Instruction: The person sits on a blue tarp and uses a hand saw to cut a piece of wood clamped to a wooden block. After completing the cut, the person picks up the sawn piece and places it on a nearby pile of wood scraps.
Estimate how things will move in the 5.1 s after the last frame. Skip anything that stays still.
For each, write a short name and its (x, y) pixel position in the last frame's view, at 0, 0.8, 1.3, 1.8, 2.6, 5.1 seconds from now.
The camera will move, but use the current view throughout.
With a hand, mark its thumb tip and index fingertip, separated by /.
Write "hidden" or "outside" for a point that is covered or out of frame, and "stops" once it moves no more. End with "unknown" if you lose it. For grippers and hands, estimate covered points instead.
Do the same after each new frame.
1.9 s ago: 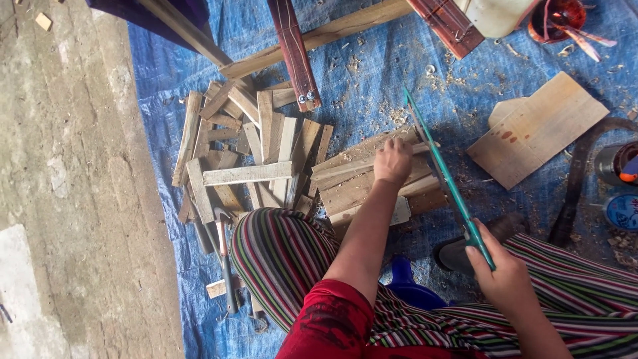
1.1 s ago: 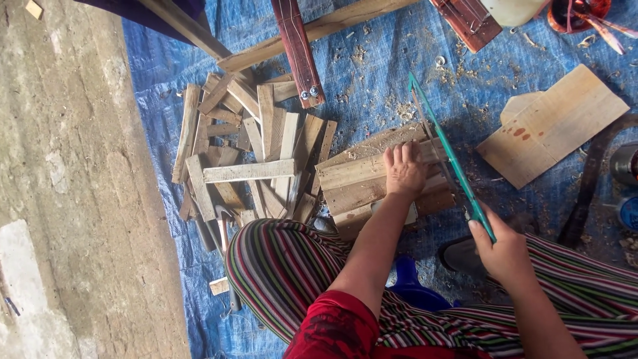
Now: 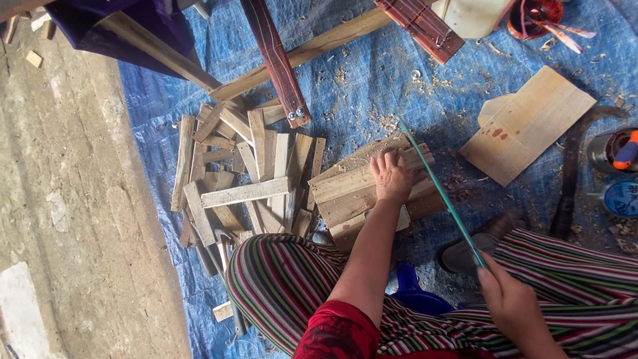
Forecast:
teal hacksaw: (447, 202) (426, 164) (455, 200) (459, 197) (436, 180) (447, 221)
light wooden slat: (371, 175) (367, 171) (368, 174) (367, 175) (368, 173) (368, 234)
right hand: (483, 272)/(479, 252) (450, 214)/(450, 203) (505, 275)/(497, 255) (509, 263)/(494, 241) (470, 236)/(465, 221) (481, 269)/(470, 268)

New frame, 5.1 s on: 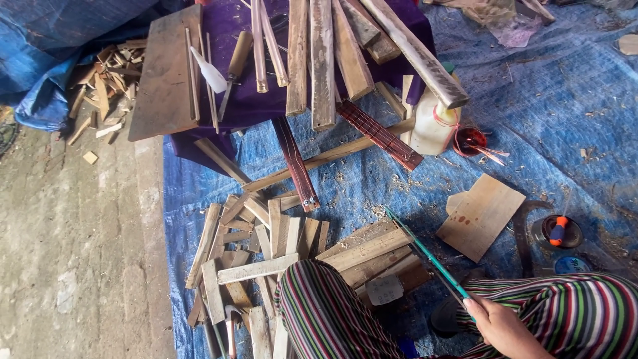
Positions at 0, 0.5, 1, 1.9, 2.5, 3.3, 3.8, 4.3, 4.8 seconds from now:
teal hacksaw: (433, 261) (436, 259) (461, 204) (421, 230) (425, 246) (375, 203) (417, 246) (421, 255) (374, 200)
right hand: (467, 300)/(459, 305) (468, 292)/(464, 290) (461, 199)/(496, 226) (484, 290)/(471, 269) (491, 318)/(476, 290) (415, 254)/(411, 237) (474, 301)/(461, 284) (485, 316)/(473, 298) (411, 245)/(406, 233)

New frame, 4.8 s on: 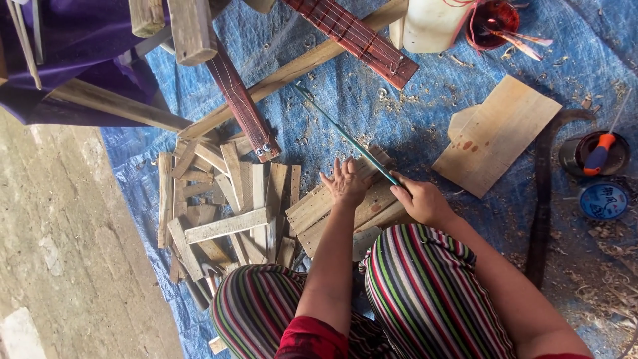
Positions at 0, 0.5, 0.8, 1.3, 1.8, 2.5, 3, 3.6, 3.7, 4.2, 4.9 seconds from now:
teal hacksaw: (351, 140) (403, 182) (352, 141) (409, 187) (374, 162) (398, 181) (419, 189) (383, 163) (409, 174) (360, 146) (374, 156)
left hand: (371, 177)/(353, 162) (373, 176)/(355, 161) (372, 177)/(354, 162) (372, 177)/(352, 158) (371, 178)/(350, 159) (363, 170)/(339, 156) (371, 177)/(352, 156) stops
right hand: (396, 192)/(390, 176) (468, 250)/(457, 225) (393, 186)/(387, 172) (480, 256)/(470, 233) (429, 221)/(420, 199) (456, 225)/(448, 206) (493, 282)/(490, 260) (428, 217)/(431, 201) (465, 231)/(462, 218) (402, 194)/(398, 177) (416, 207)/(413, 187)

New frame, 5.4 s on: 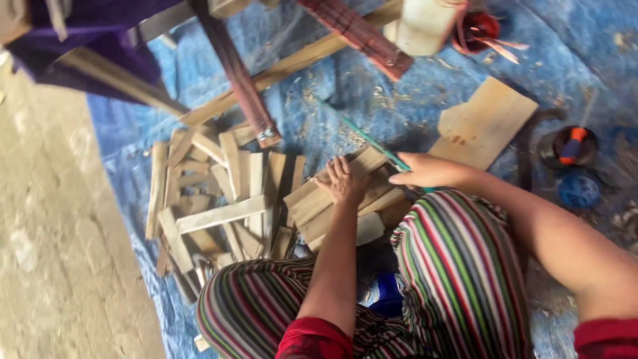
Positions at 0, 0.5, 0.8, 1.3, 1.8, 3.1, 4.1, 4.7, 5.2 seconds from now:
teal hacksaw: (372, 143) (388, 111) (380, 115) (374, 133) (381, 133) (396, 171) (398, 167) (407, 177) (382, 158)
light wooden slat: (338, 185) (352, 158) (357, 155) (341, 168) (345, 171) (335, 173) stops
left hand: (368, 176)/(343, 158) (339, 179)/(333, 154) (346, 171)/(337, 152) (372, 169)/(347, 150) (374, 176)/(344, 151) (358, 145)/(351, 152) stops
right hand: (392, 179)/(397, 168) (409, 130)/(410, 132) (404, 141)/(404, 133) (402, 177)/(403, 160) (410, 174)/(412, 163) (442, 223)/(439, 208) (447, 219)/(440, 208) (460, 230)/(449, 218) (418, 202)/(415, 193)

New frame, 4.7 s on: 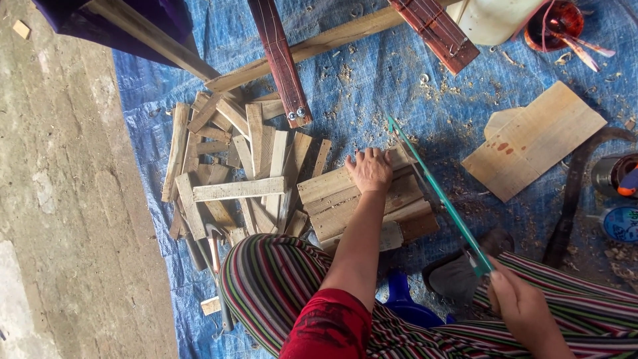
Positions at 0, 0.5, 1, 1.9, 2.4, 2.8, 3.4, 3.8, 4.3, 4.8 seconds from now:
teal hacksaw: (443, 197) (419, 174) (415, 147) (420, 161) (416, 151) (422, 167) (424, 167) (445, 198) (396, 130) (452, 202)
left hand: (388, 154)/(379, 158) (389, 150)/(380, 156) (401, 153)/(382, 148) (402, 161)/(382, 151) (401, 161)/(380, 150) (402, 163)/(381, 151) (404, 162)/(379, 149) (404, 163)/(378, 144) stops
right hand: (495, 272)/(483, 252) (454, 234)/(450, 219) (450, 198)/(447, 218) (455, 216)/(450, 205) (451, 209)/(446, 199) (461, 227)/(454, 214) (466, 225)/(456, 212) (497, 271)/(481, 251) (425, 175)/(420, 168) (502, 276)/(488, 253)

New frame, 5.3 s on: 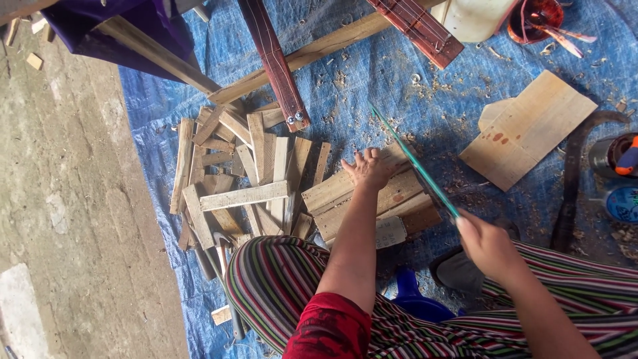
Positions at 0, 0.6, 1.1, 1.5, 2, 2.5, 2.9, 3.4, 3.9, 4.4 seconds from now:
teal hacksaw: (419, 168) (384, 122) (440, 200) (415, 169) (384, 129) (438, 203) (436, 193) (392, 154) (371, 118) (395, 150)
right hand: (463, 221)/(454, 209) (414, 164)/(413, 158) (492, 267)/(481, 247) (458, 224)/(450, 212) (411, 172)/(410, 167) (490, 274)/(479, 252) (489, 257)/(477, 241) (427, 200)/(426, 191) (401, 154)/(402, 155) (429, 202)/(428, 193)

